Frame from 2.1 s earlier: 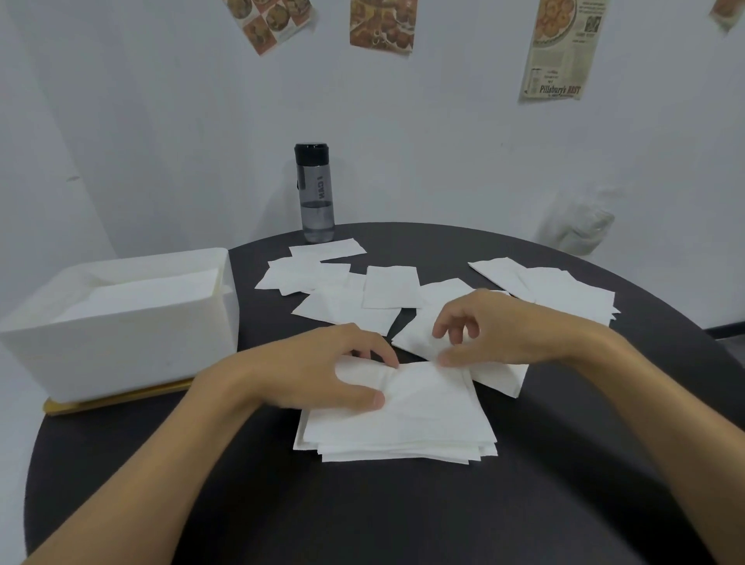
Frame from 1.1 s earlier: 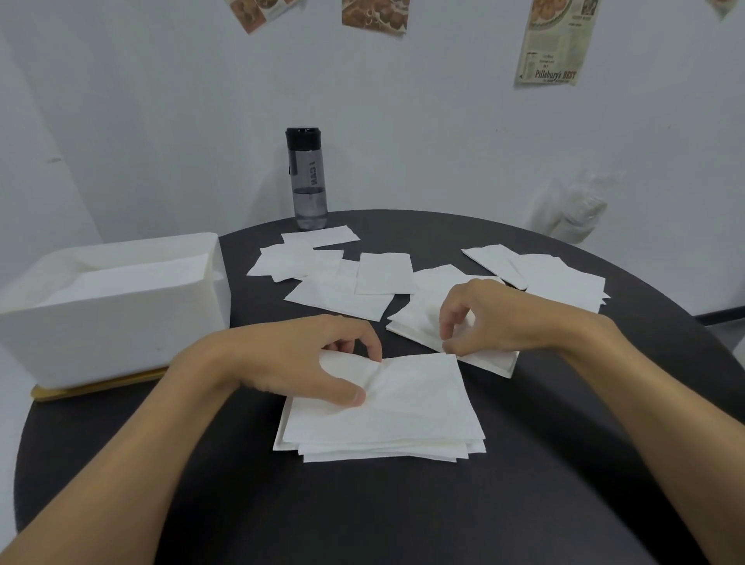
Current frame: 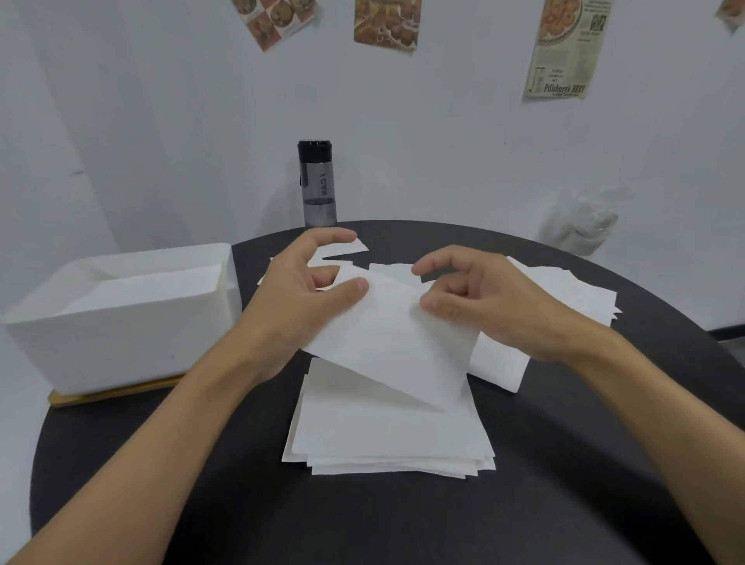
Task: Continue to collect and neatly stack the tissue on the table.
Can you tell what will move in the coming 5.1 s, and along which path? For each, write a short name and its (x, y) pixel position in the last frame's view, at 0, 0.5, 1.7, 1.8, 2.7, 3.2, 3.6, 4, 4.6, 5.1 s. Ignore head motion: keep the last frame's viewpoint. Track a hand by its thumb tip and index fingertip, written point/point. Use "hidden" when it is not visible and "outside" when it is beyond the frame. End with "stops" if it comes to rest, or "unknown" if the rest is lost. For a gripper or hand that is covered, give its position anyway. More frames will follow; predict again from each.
stack of white tissues: (390, 425) (390, 425) (390, 425) (390, 425) (390, 425) (390, 425) (390, 425) (390, 424) (377, 339) (372, 276)
white tissue: (396, 335) (389, 410) (392, 413) (392, 413) (392, 413) (392, 413) hidden hidden hidden hidden
white tissue: (495, 361) (495, 361) (464, 334) (462, 319) (426, 306) (395, 334) (385, 414) (389, 417) hidden hidden
left hand: (363, 283)/(360, 238) (355, 377)/(361, 369) (389, 411)/(406, 347) (387, 410)/(404, 348) (371, 284)/(375, 278) (353, 264)/(363, 259) (361, 376)/(375, 355) (383, 414)/(384, 381) (367, 303)/(341, 239) (372, 271)/(351, 234)
right hand: (419, 297)/(414, 279) (418, 344)/(421, 337) (477, 306)/(470, 307) (482, 281)/(475, 287) (444, 285)/(431, 285) (436, 298)/(426, 287) (405, 390)/(392, 345) (404, 424)/(391, 382) (403, 342)/(415, 321) (391, 309)/(397, 272)

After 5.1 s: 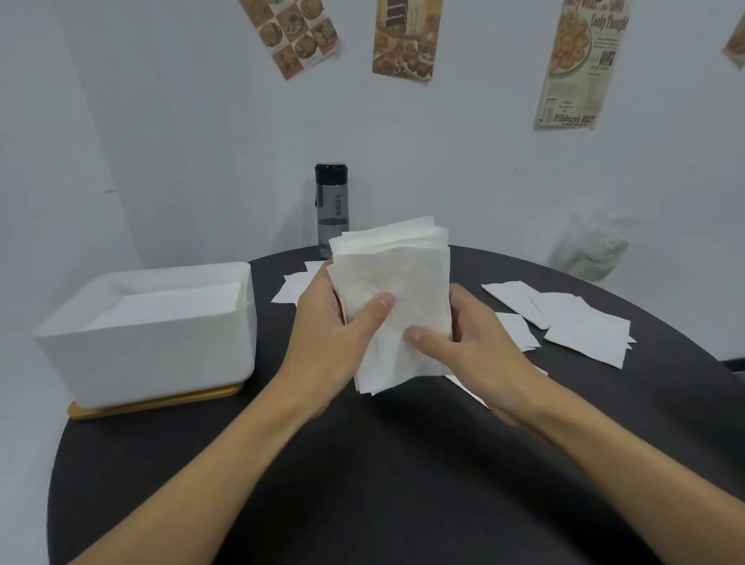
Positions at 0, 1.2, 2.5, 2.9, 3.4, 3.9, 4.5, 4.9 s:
stack of white tissues: (393, 303) (413, 333) (414, 330) (417, 335) (400, 325) (398, 349) (387, 299) (384, 337)
left hand: (389, 295)/(369, 259) (414, 320)/(394, 245) (420, 321)/(399, 278) (423, 337)/(396, 287) (381, 304)/(351, 242) (370, 333)/(352, 302) (362, 300)/(338, 274) (381, 312)/(356, 278)
right hand: (406, 333)/(413, 297) (427, 313)/(434, 252) (427, 309)/(450, 236) (432, 308)/(442, 252) (425, 320)/(420, 288) (419, 335)/(431, 289) (421, 314)/(427, 297) (397, 341)/(405, 294)

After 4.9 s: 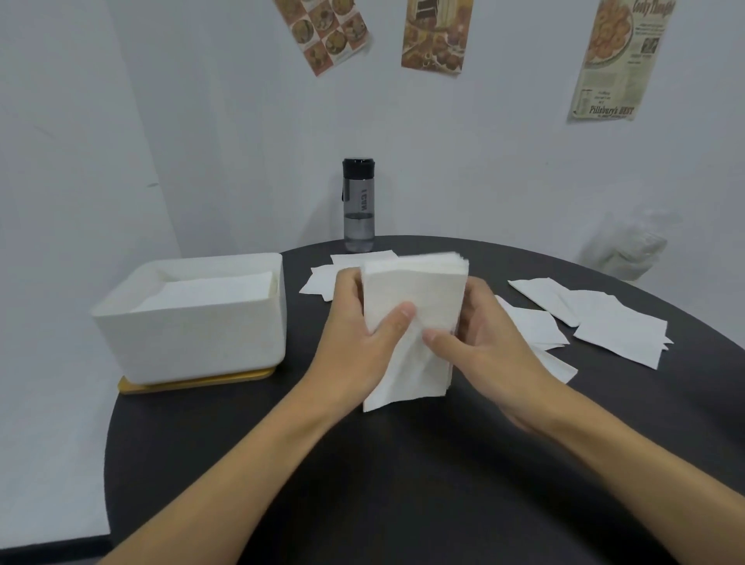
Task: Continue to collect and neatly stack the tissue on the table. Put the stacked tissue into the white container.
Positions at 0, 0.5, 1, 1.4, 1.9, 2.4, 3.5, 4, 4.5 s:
stack of white tissues: (413, 326) (412, 328) (421, 307) (331, 300) (236, 250) (235, 283) (191, 284) stops
white tissue: (554, 367) (554, 367) (554, 367) (554, 367) (554, 367) (554, 367) (554, 367) (507, 367) (500, 351)
left hand: (409, 303)/(386, 268) (408, 304)/(349, 236) (404, 293)/(389, 273) (317, 255)/(319, 247) (163, 221)/(141, 191) (168, 263)/(159, 230) (327, 255)/(331, 249) (470, 368)/(472, 354) (463, 326)/(439, 274)
right hand: (424, 332)/(433, 286) (428, 324)/(449, 257) (441, 306)/(447, 244) (347, 240)/(343, 152) (259, 232)/(287, 176) (248, 258)/(257, 190) (388, 286)/(383, 275) (496, 378)/(508, 345) (534, 344)/(526, 345)

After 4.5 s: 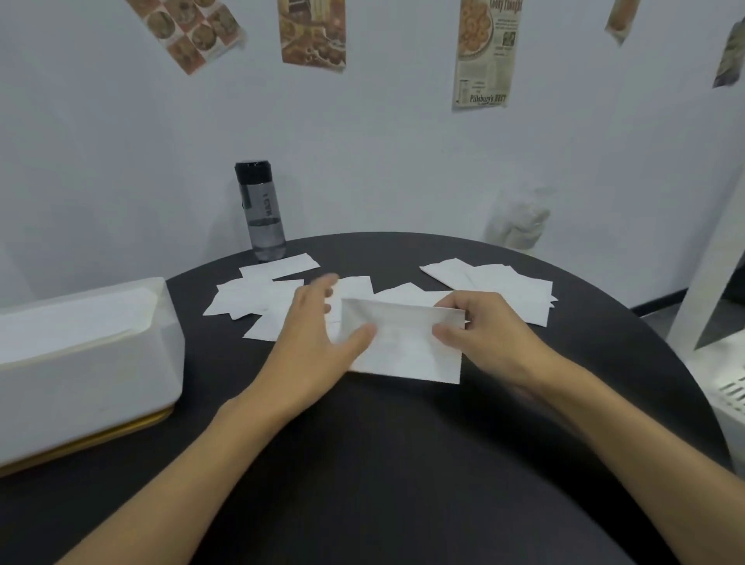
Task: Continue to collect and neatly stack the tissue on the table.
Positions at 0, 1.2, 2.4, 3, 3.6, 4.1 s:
white tissue: (403, 341) (320, 422) stops
white tissue: (353, 288) (353, 288) (332, 303) (335, 301) (330, 294) (344, 414)
left hand: (370, 322)/(341, 273) (332, 387)/(338, 376) (326, 384)/(331, 381) (324, 385)/(331, 381) (299, 282)/(299, 281) (315, 374)/(317, 371)
right hand: (439, 326)/(431, 329) (348, 315)/(369, 290) (357, 313)/(359, 324) (362, 296)/(367, 308) (395, 267)/(390, 270) (378, 357)/(369, 344)

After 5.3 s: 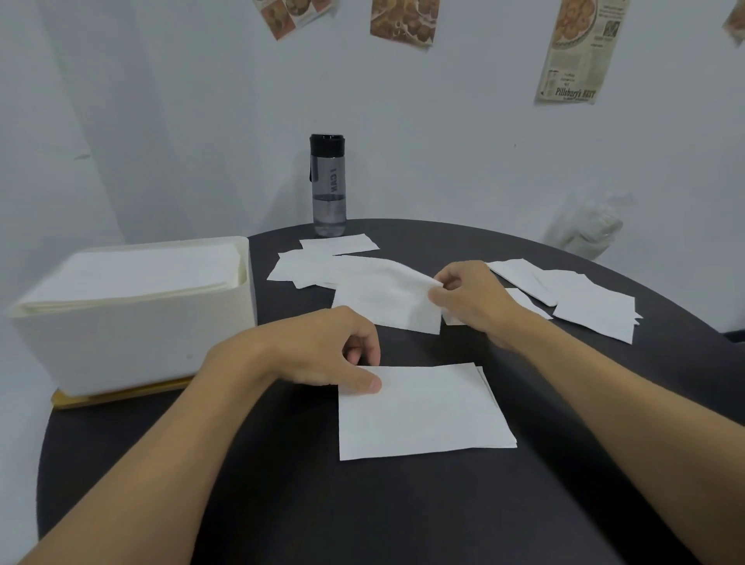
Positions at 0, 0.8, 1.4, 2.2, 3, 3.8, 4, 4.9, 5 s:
white tissue: (388, 295) (418, 349) (424, 420) (424, 420) (424, 420) hidden hidden hidden hidden
white tissue: (526, 303) (526, 303) (526, 303) (479, 302) (441, 320) (429, 417) (455, 395) stops
left hand: (381, 383)/(375, 370) (384, 301)/(384, 297) (398, 384)/(403, 362) (406, 382)/(415, 361) (406, 282)/(387, 246) (406, 426)/(433, 385) (412, 423)/(446, 390) (436, 386)/(450, 358) (435, 387)/(446, 362)
right hand: (433, 292)/(430, 295) (461, 331)/(460, 315) (466, 361)/(473, 362) (516, 308)/(514, 322) (477, 295)/(469, 302) (449, 390)/(442, 372) (478, 356)/(474, 339) (578, 316)/(575, 327) (581, 317)/(584, 332)

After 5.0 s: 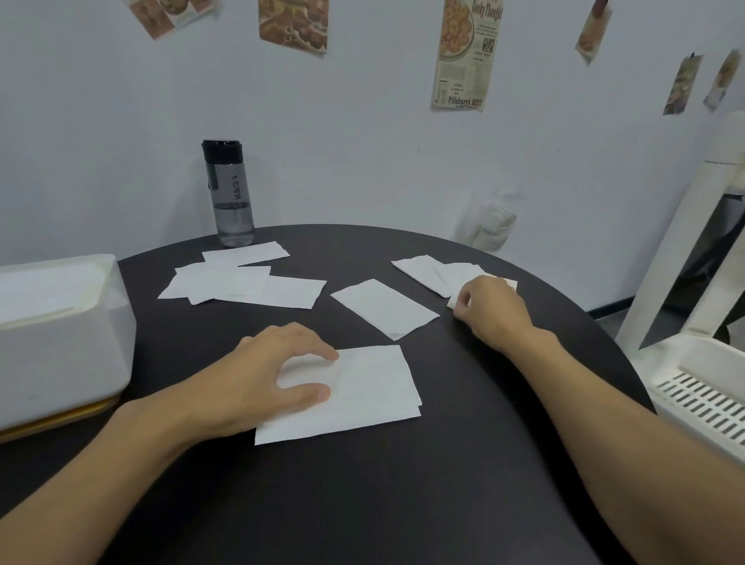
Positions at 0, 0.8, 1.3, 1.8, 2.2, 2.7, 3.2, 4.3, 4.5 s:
white tissue: (480, 289) (475, 289) (478, 292) (484, 284) (401, 254) (318, 329) (333, 374) (339, 390) (339, 390)
white tissue: (384, 308) (384, 308) (384, 308) (384, 308) (384, 308) (384, 308) (384, 308) (356, 299) (319, 312)
left hand: (328, 389)/(339, 363) (328, 385)/(337, 361) (326, 386)/(336, 362) (328, 385)/(337, 362) (323, 346)/(329, 309) (298, 300)/(297, 294) (312, 360)/(320, 339) (312, 336)/(317, 304) (288, 275)/(258, 242)
right hand: (469, 305)/(473, 317) (474, 306)/(484, 315) (481, 311)/(495, 318) (487, 314)/(495, 312) (428, 269)/(427, 278) (369, 300)/(364, 311) (369, 334)/(364, 328) (400, 294)/(402, 296) (369, 300)/(376, 297)

